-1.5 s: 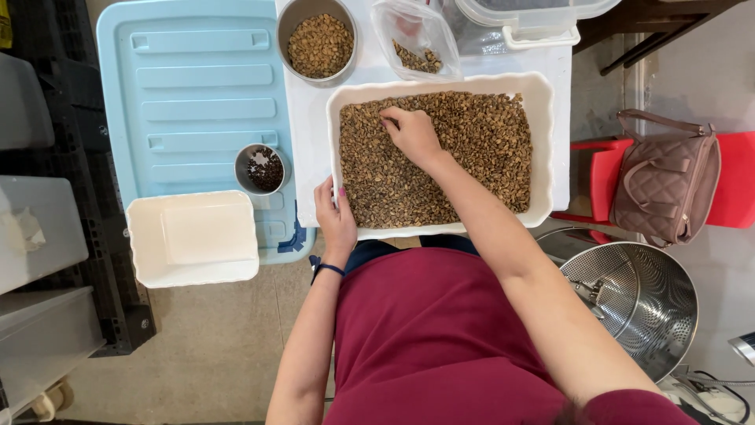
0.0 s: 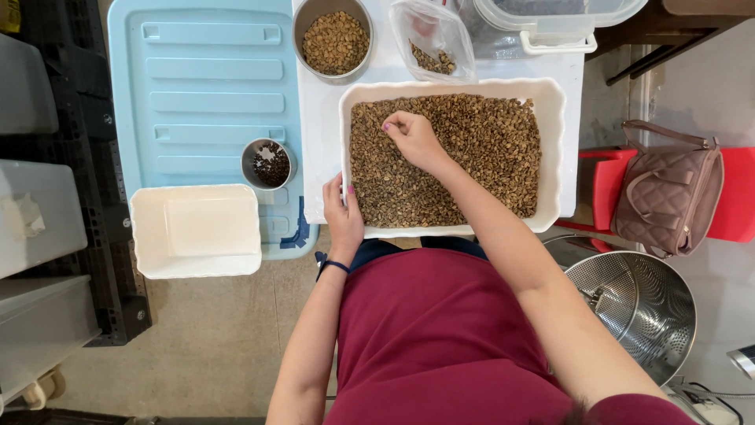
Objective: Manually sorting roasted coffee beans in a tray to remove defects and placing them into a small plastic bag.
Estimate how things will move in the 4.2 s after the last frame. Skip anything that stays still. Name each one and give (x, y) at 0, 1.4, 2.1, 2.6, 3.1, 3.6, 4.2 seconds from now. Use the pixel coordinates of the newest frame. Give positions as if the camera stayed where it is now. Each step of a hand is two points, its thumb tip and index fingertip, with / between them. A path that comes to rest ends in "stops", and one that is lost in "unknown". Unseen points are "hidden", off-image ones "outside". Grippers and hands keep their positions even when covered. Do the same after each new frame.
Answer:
right hand: (386, 126)/(379, 128) (327, 17)/(319, 13) (477, 145)/(486, 129) (402, 182)/(394, 167) (465, 143)/(462, 141) (449, 140)/(454, 137) (462, 154)/(450, 147)

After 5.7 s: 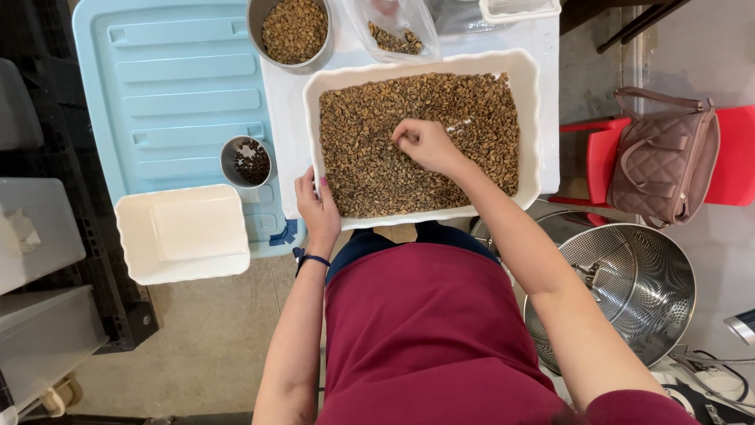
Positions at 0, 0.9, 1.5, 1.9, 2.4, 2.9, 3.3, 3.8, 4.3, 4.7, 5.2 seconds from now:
small handful of roasted coffee beans: (399, 139) (402, 158) (378, 171) (382, 166) (435, 143) (415, 183) (416, 181) (421, 175) (408, 182) (422, 169) (414, 197)
right hand: (405, 147)/(394, 145) (404, 159)/(393, 166) (379, 172)/(373, 173) (393, 163)/(381, 165) (433, 145)/(428, 150) (419, 185)/(409, 181) (416, 186)/(416, 183) (423, 180)/(417, 185) (409, 185)/(404, 180) (423, 169)/(420, 174) (421, 202)/(410, 202)

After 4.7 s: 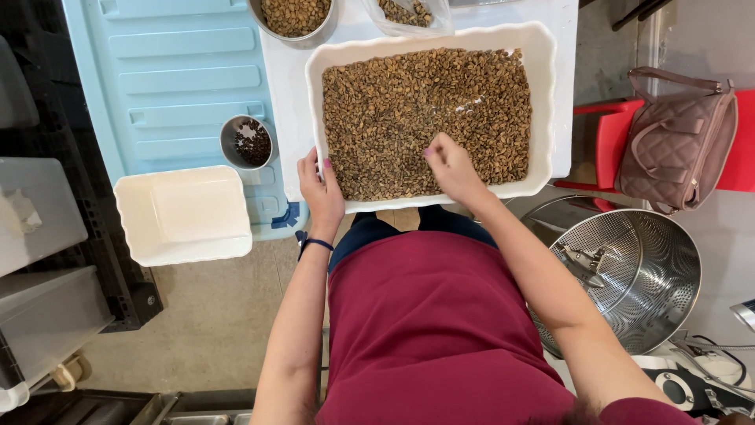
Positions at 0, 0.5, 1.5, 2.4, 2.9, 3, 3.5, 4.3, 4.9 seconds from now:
small handful of roasted coffee beans: (428, 151) (420, 181) (466, 148) (476, 152) (450, 171) (448, 171) (444, 170) (439, 155) (456, 135)
right hand: (430, 152)/(426, 157) (427, 186)/(416, 186) (472, 154)/(464, 149) (476, 157)/(472, 154) (454, 175)/(445, 170) (450, 176)/(443, 168) (442, 177)/(439, 174) (441, 155)/(439, 154) (456, 137)/(448, 145)

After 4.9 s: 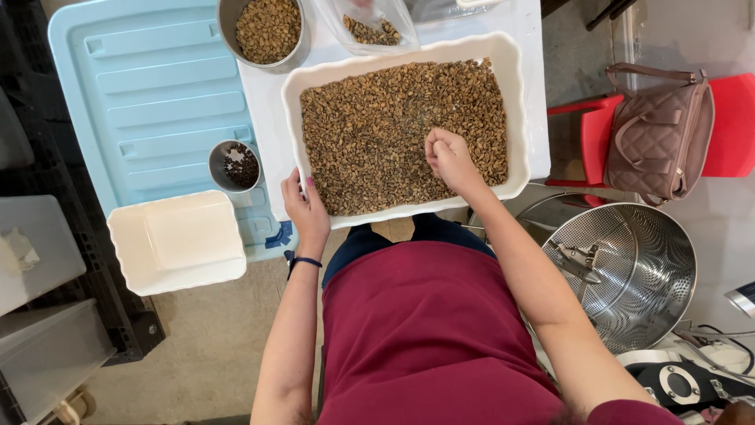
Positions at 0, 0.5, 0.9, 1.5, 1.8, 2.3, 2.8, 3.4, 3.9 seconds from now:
small handful of roasted coffee beans: (433, 145) (384, 107) (387, 109) (381, 123) (362, 127) (378, 115) (367, 125) (370, 120) (375, 121)
right hand: (432, 147)/(425, 155) (392, 111)/(380, 106) (384, 109)/(382, 110) (390, 120)/(378, 126) (364, 132)/(358, 128) (378, 119)/(373, 127) (374, 130)/(361, 130) (371, 126)/(366, 127) (380, 122)/(371, 133)

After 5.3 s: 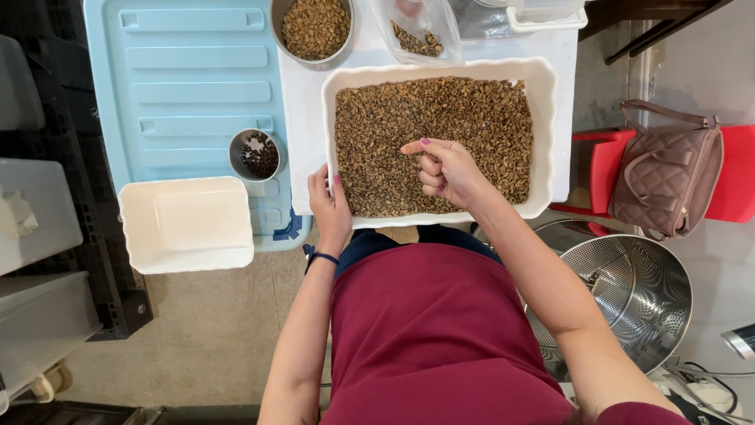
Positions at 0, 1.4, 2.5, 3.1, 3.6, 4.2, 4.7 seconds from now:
small handful of roasted coffee beans: (410, 148) (386, 146) (417, 121) (405, 121) (380, 123) (376, 125) (371, 108)
right hand: (420, 143)/(409, 146) (390, 146)/(384, 148) (421, 122)/(408, 132) (410, 127)/(398, 124) (384, 125)/(375, 122) (381, 124)/(375, 127) (375, 113)/(368, 113)

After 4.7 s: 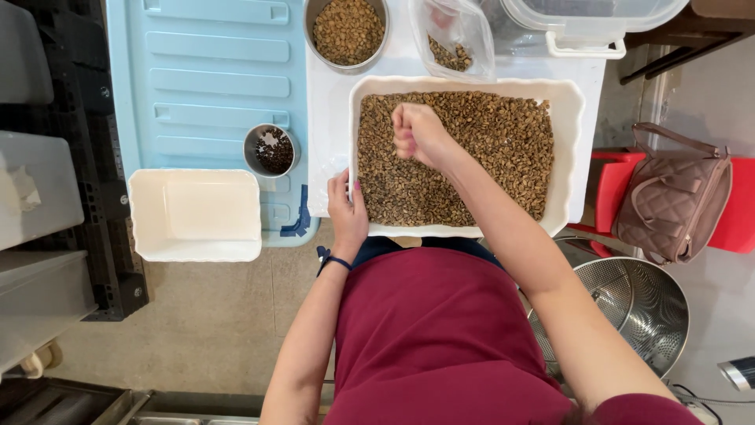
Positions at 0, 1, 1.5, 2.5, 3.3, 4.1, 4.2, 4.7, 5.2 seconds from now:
right hand: (401, 121)/(395, 121) (383, 187)/(379, 170) (465, 183)/(460, 178) (442, 175)/(439, 171) (437, 166)/(440, 169) (419, 184)/(415, 185) (419, 192)/(414, 191) (487, 188)/(475, 182) (501, 162)/(497, 156)

